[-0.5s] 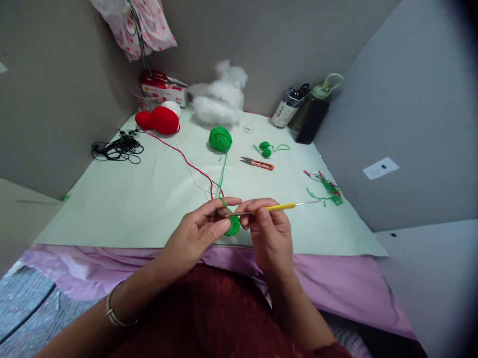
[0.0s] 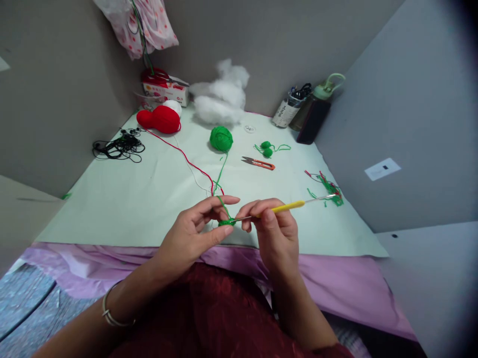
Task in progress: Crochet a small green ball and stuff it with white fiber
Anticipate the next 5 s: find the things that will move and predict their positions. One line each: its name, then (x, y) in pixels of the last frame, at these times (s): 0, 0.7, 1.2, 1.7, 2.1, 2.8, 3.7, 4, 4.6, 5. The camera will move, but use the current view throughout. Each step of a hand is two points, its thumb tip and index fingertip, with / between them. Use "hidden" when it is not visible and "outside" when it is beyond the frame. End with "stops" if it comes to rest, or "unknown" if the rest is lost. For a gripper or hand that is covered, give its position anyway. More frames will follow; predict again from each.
yellow-handled crochet hook: (285, 207) (281, 255) (288, 254) (280, 254) (253, 275) (296, 227) (283, 231) (304, 206) (291, 214) (291, 215)
small green crochet piece: (227, 223) (225, 218) (225, 216) (225, 223) (234, 220) (223, 223) (234, 227) (217, 223) (227, 226) (227, 227)
left hand: (233, 226)/(236, 201) (228, 217)/(238, 204) (232, 217)/(234, 196) (232, 223)/(236, 199) (237, 221)/(234, 192) (227, 222)/(237, 199) (236, 219)/(247, 201) (218, 213)/(232, 194) (228, 213)/(229, 211) (228, 214)/(227, 215)
right hand: (263, 210)/(251, 216) (250, 232)/(233, 230) (250, 232)/(235, 228) (247, 233)/(232, 230) (236, 235)/(228, 225) (268, 223)/(260, 222) (246, 222)/(236, 216) (283, 203)/(272, 208) (265, 212)/(253, 213) (264, 213)/(253, 214)

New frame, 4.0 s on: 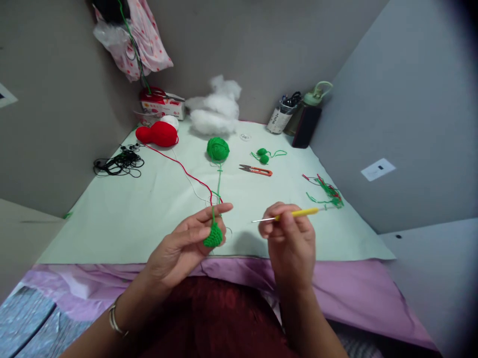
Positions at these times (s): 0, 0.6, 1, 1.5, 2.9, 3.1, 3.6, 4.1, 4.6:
yellow-handled crochet hook: (297, 214) (286, 223) (285, 224) (288, 239) (300, 235) (295, 229) (275, 227) (272, 227) (272, 216)
small green crochet piece: (214, 236) (224, 238) (225, 239) (225, 239) (227, 235) (226, 235) (230, 240) (232, 241) (223, 237)
left hand: (214, 225)/(228, 205) (224, 225)/(226, 223) (225, 226)/(224, 227) (226, 229)/(224, 229) (228, 223)/(231, 222) (229, 223)/(229, 224) (233, 230)/(236, 210) (237, 243)/(233, 204) (231, 239)/(229, 204)
right hand: (277, 212)/(267, 218) (261, 222)/(248, 224) (259, 223)/(249, 224) (253, 234)/(243, 233) (267, 222)/(257, 222) (264, 221)/(254, 224) (245, 228)/(237, 228) (245, 228)/(239, 227) (257, 218)/(248, 224)

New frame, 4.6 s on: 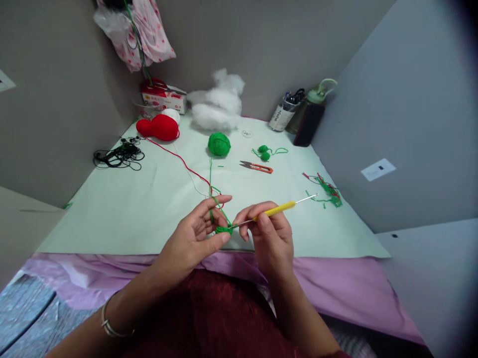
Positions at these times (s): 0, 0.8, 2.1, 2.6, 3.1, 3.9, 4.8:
yellow-handled crochet hook: (273, 211) (276, 254) (281, 229) (261, 274) (246, 276) (277, 217) (276, 219)
small green crochet piece: (224, 231) (218, 222) (219, 225) (216, 221) (224, 222) (224, 232) (237, 232)
left hand: (232, 233)/(230, 199) (227, 224)/(227, 200) (223, 226)/(230, 204) (223, 223)/(227, 201) (229, 220)/(228, 196) (230, 229)/(236, 200) (234, 230)/(241, 206)
right hand: (258, 213)/(250, 219) (239, 237)/(227, 237) (249, 227)/(241, 229) (231, 240)/(220, 238) (230, 237)/(218, 233) (254, 221)/(244, 224) (248, 217)/(242, 216)

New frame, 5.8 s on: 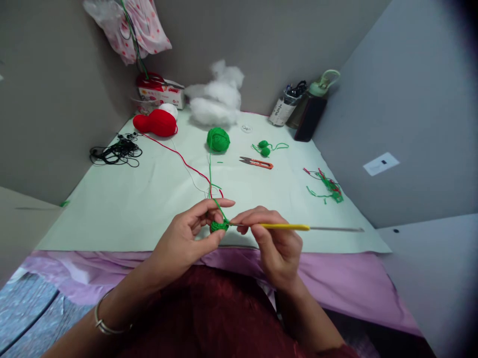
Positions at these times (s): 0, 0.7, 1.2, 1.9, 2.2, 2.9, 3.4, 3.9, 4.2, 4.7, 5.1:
yellow-handled crochet hook: (287, 227) (295, 238) (270, 281) (245, 272) (248, 251) (249, 270) (289, 230) (284, 244) (286, 220) (282, 222) (253, 272)
small green crochet piece: (219, 227) (220, 223) (216, 219) (215, 213) (210, 213) (226, 214) (224, 223) (223, 222) (224, 229) (229, 230) (226, 220)
left hand: (226, 230)/(234, 205) (226, 226)/(231, 203) (222, 220)/(226, 204) (223, 216)/(223, 199) (219, 211)/(220, 196) (229, 216)/(228, 186) (232, 221)/(229, 186) (228, 217)/(235, 196) (228, 224)/(237, 202) (232, 228)/(237, 201) (235, 220)/(236, 195)
right hand: (251, 227)/(239, 224) (256, 231)/(244, 229) (237, 241)/(225, 235) (226, 233)/(213, 224) (225, 227)/(211, 219) (234, 229)/(223, 224) (249, 222)/(240, 219) (245, 229)/(236, 221) (260, 218)/(251, 220) (255, 220)/(245, 222) (232, 232)/(223, 224)

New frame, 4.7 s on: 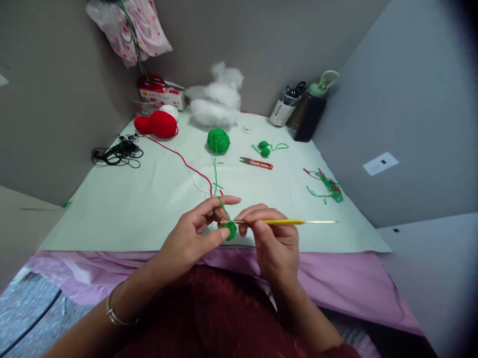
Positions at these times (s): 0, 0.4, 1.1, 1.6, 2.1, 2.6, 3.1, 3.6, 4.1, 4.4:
yellow-handled crochet hook: (281, 222) (252, 270) (269, 219) (273, 212) (273, 215) (295, 221) (288, 220) (289, 232) (275, 225) (274, 227)
small green crochet piece: (229, 230) (226, 219) (226, 225) (229, 236) (230, 234) (223, 225) (223, 226) (224, 227) (231, 234) (232, 234)
left hand: (232, 227)/(237, 201) (235, 219)/(235, 195) (237, 228)/(239, 206) (230, 236)/(240, 208) (229, 232)/(240, 206) (225, 218)/(230, 215) (225, 218)/(230, 216) (226, 219)/(232, 216) (235, 232)/(239, 199) (235, 236)/(230, 186)
right hand: (254, 219)/(244, 222) (232, 231)/(223, 224) (245, 218)/(237, 218) (252, 215)/(245, 217) (250, 215)/(244, 217) (264, 214)/(257, 215) (258, 215)/(252, 217) (255, 222)/(248, 220) (250, 225)/(241, 222) (244, 226)/(238, 224)

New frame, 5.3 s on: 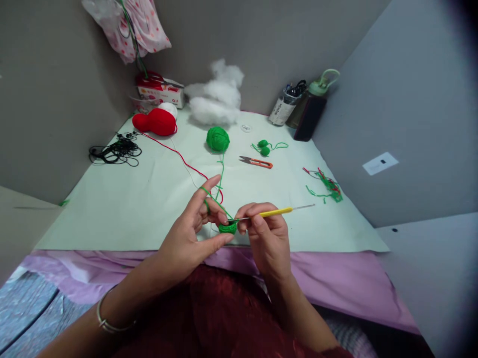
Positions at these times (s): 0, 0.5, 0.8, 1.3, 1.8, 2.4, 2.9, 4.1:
yellow-handled crochet hook: (272, 213) (272, 212) (271, 212) (270, 214) (275, 209) (278, 252) (254, 288) (273, 236)
left hand: (238, 233)/(222, 175) (234, 235)/(220, 179) (232, 231)/(231, 192) (232, 226)/(222, 184) (230, 227)/(219, 183) (228, 228)/(222, 187) (238, 230)/(229, 193) (232, 225)/(239, 196)
right hand: (253, 214)/(247, 216) (253, 213)/(248, 216) (252, 213)/(248, 215) (247, 214)/(242, 215) (258, 211)/(250, 216) (243, 238)/(230, 234) (231, 239)/(223, 237) (241, 225)/(231, 220)

